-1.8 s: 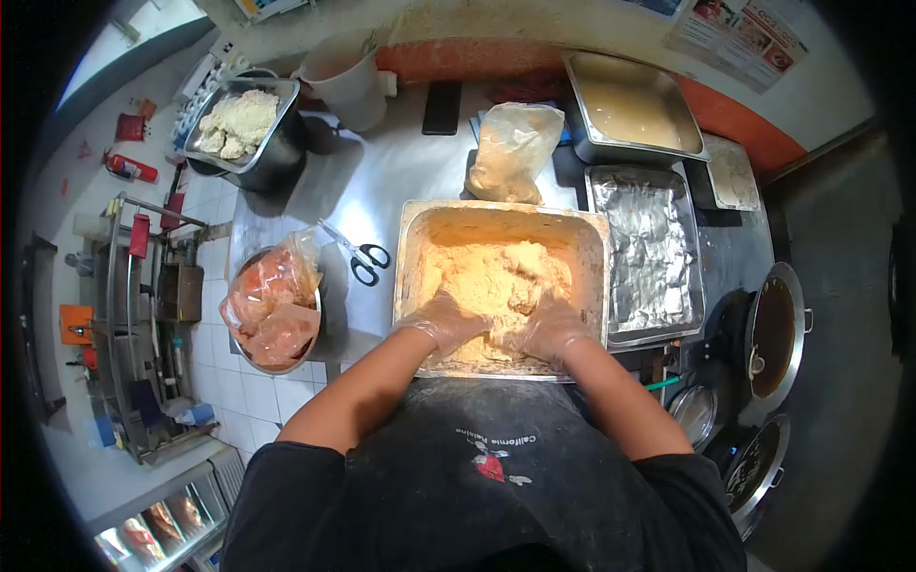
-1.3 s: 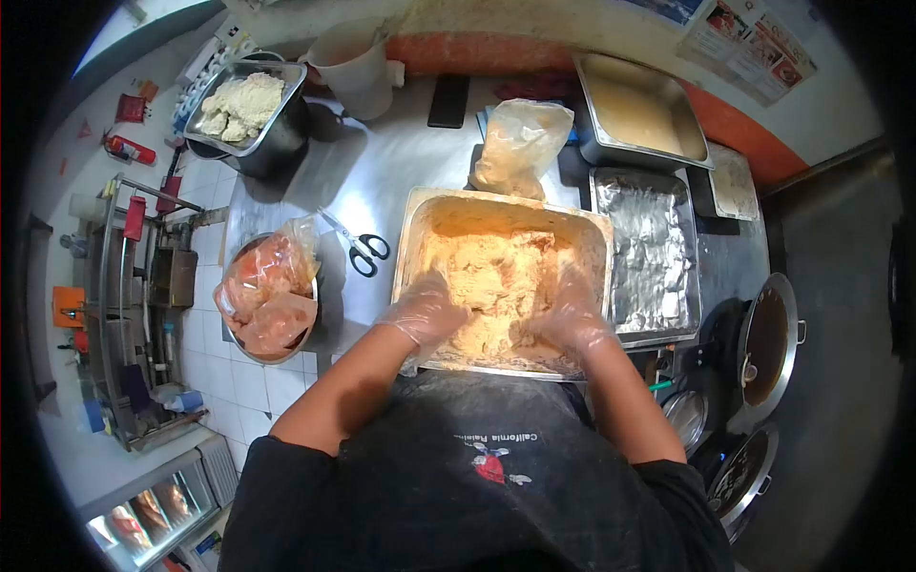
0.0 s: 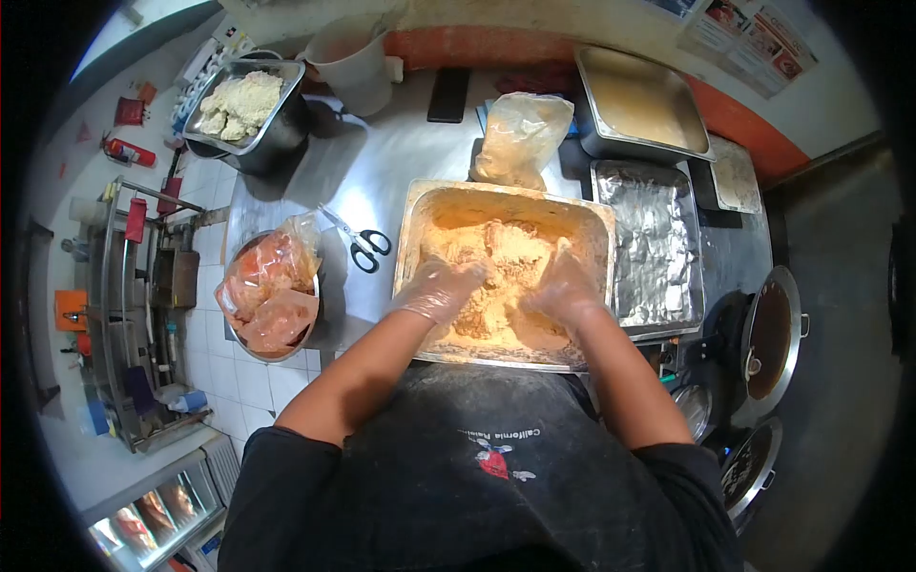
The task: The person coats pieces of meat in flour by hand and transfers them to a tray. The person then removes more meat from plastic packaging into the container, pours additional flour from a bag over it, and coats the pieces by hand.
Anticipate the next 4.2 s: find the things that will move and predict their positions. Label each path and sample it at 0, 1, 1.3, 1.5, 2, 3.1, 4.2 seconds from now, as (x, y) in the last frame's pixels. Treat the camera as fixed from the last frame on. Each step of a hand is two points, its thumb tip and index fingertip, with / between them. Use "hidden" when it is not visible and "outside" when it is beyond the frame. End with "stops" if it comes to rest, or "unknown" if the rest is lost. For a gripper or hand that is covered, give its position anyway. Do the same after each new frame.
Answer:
left hand: (484, 261)/(446, 269) (502, 320)/(499, 288) (493, 284)/(461, 258) (511, 271)/(484, 259) (498, 330)/(462, 303) (497, 319)/(457, 291) (488, 310)/(466, 282)
right hand: (515, 304)/(550, 249) (511, 329)/(532, 264) (512, 309)/(555, 254) (499, 308)/(521, 262) (501, 344)/(537, 291) (510, 337)/(544, 298) (499, 330)/(502, 298)

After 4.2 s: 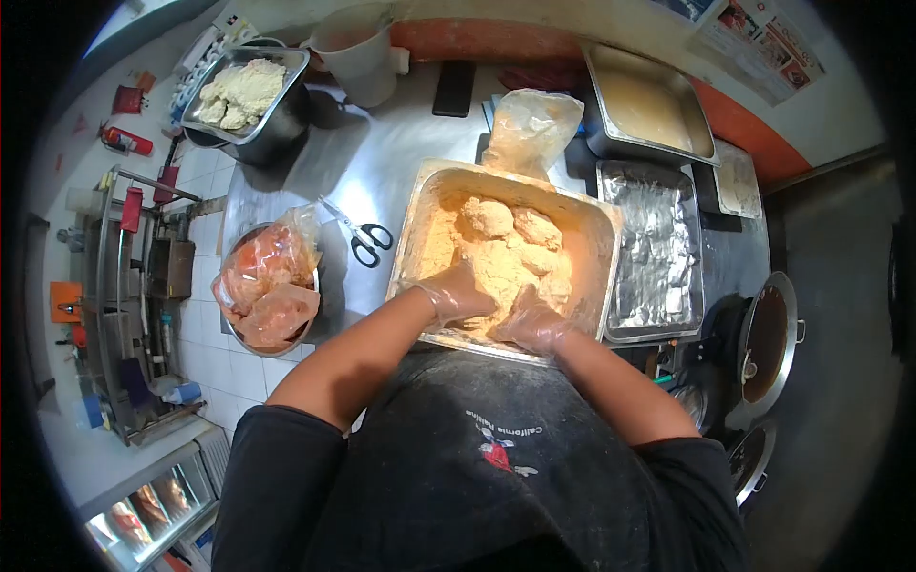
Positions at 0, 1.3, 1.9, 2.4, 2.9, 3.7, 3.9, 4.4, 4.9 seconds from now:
left hand: (492, 309)/(470, 279) (496, 312)/(474, 287) (499, 253)/(467, 232) (498, 326)/(449, 256) (488, 303)/(480, 251) (479, 316)/(477, 278) (471, 300)/(448, 256) (495, 283)/(468, 264) (477, 306)/(463, 281)
right hand: (501, 329)/(505, 296) (494, 332)/(524, 282) (499, 266)/(523, 227) (516, 323)/(548, 294) (489, 332)/(493, 278) (503, 320)/(516, 272) (514, 308)/(549, 262) (496, 288)/(508, 275) (483, 320)/(489, 303)

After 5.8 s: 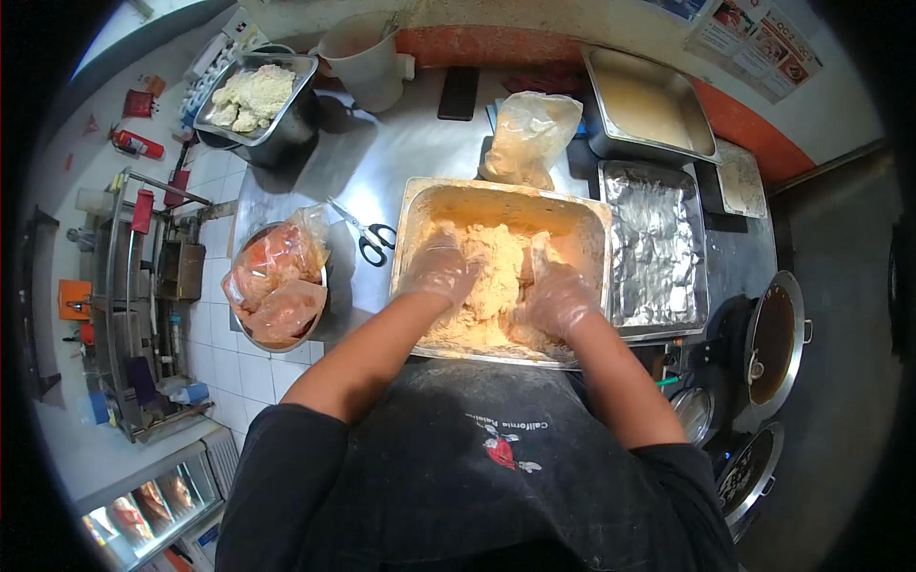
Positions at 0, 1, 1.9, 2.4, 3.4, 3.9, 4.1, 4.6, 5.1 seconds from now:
left hand: (485, 263)/(454, 250) (496, 262)/(475, 235) (492, 307)/(478, 281) (487, 329)/(450, 320) (501, 271)/(453, 218) (500, 254)/(463, 255) (500, 341)/(472, 262) (455, 255)/(455, 252) (498, 310)/(483, 281)
right hand: (518, 311)/(545, 264) (494, 283)/(539, 225) (504, 306)/(527, 266) (535, 346)/(534, 345) (499, 271)/(533, 230) (497, 276)/(524, 268) (517, 345)/(541, 305) (502, 307)/(519, 255) (494, 334)/(499, 287)

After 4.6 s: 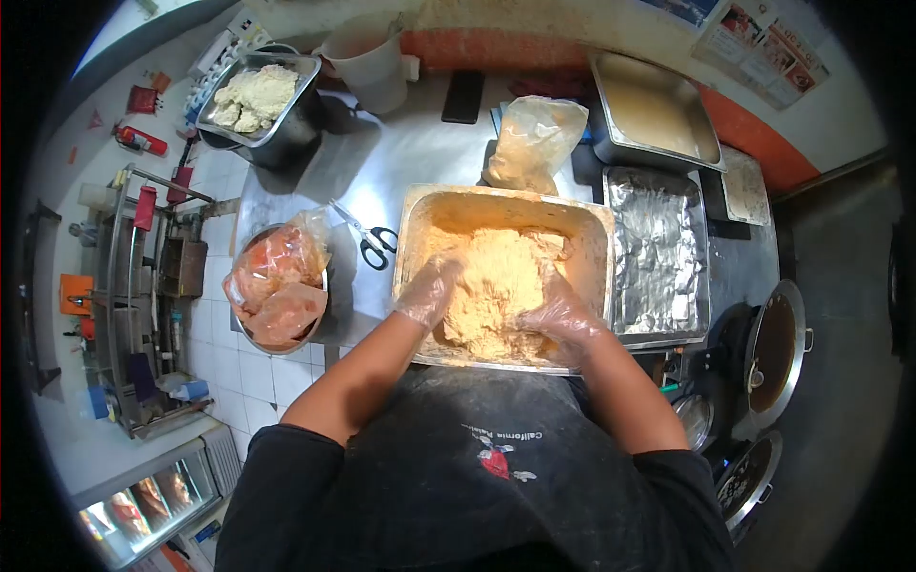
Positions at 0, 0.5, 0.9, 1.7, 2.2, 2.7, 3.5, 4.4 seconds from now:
left hand: (457, 260)/(457, 257) (499, 317)/(484, 287) (494, 283)/(459, 241) (502, 314)/(468, 293) (476, 282)/(453, 269) (490, 263)/(469, 265) (470, 292)/(455, 256) (496, 309)/(481, 259)
right hand: (503, 315)/(521, 262) (495, 341)/(500, 293) (511, 294)/(545, 248) (503, 340)/(520, 312) (513, 295)/(550, 265) (489, 272)/(496, 249) (513, 301)/(549, 258) (496, 336)/(514, 266)

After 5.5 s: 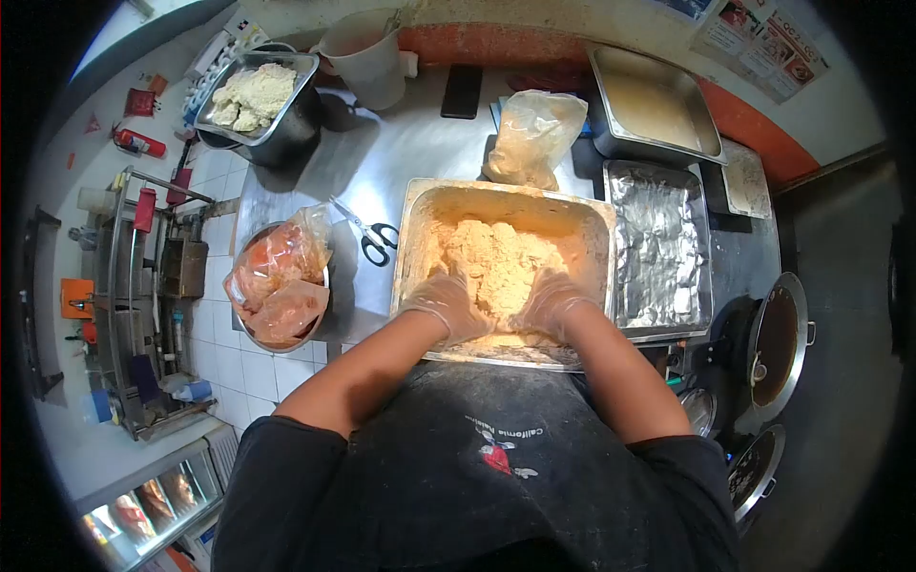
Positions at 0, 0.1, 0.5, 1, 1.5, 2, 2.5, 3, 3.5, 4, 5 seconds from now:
left hand: (495, 326)/(448, 267) (496, 326)/(459, 261) (480, 269)/(459, 263) (495, 329)/(470, 299) (479, 321)/(446, 296) (479, 308)/(462, 314) (495, 272)/(460, 247) (491, 300)/(445, 277) (495, 285)/(477, 278) (500, 288)/(460, 260) (464, 243)/(464, 231)
right hand: (504, 331)/(546, 276) (491, 322)/(538, 274) (510, 305)/(509, 256) (494, 347)/(490, 279) (518, 337)/(538, 309) (506, 326)/(527, 299) (481, 293)/(513, 222) (506, 330)/(544, 273) (507, 315)/(525, 258) (528, 290)/(566, 271) (514, 259)/(523, 222)

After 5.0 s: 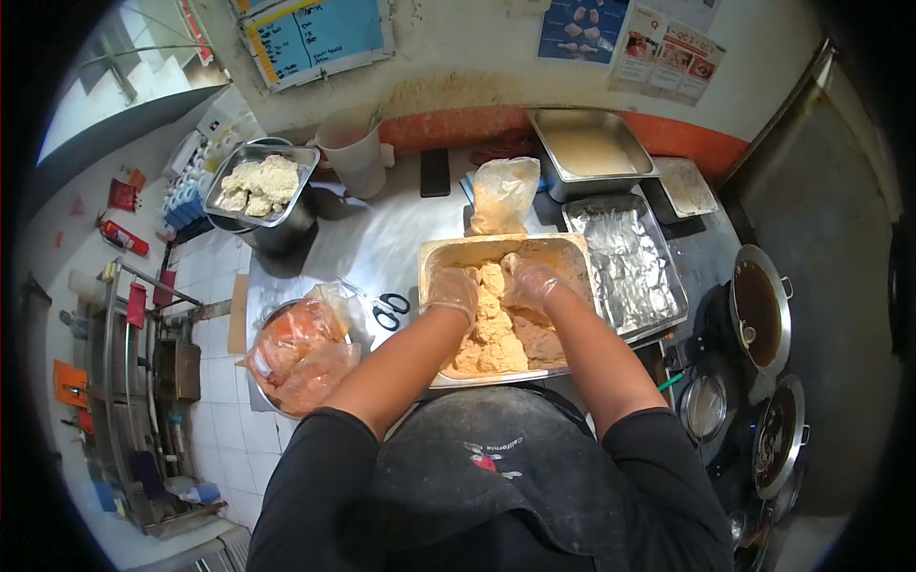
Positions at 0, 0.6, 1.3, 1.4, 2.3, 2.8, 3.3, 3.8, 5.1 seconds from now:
flour-coated meat piece: (515, 272) (512, 278) (625, 299) (618, 325) hidden hidden (622, 315) (622, 315) hidden
flour-coated meat piece: (458, 275) (480, 276) (622, 282) (635, 288) stops
flour-coated meat piece: hidden hidden hidden hidden hidden (528, 271) (637, 262) (647, 275) (647, 275)
flour-coated meat piece: hidden hidden hidden hidden hidden hidden (495, 302) (505, 293) (676, 288)
left hand: (464, 294)/(462, 286) (477, 290)/(469, 278) (619, 289)/(617, 267) (625, 298)/(623, 277) (516, 338)/(471, 302) (496, 317)/(464, 273) (508, 318)/(498, 292) (513, 307)/(503, 278) (517, 324)/(514, 301)
right hand: (508, 298)/(508, 268) (519, 279)/(517, 275) (624, 301)/(614, 286) (614, 303)/(604, 286) (559, 280)/(544, 272) (529, 271)/(533, 269) (633, 270)/(635, 252) (649, 255)/(645, 241) (587, 285)/(575, 267)

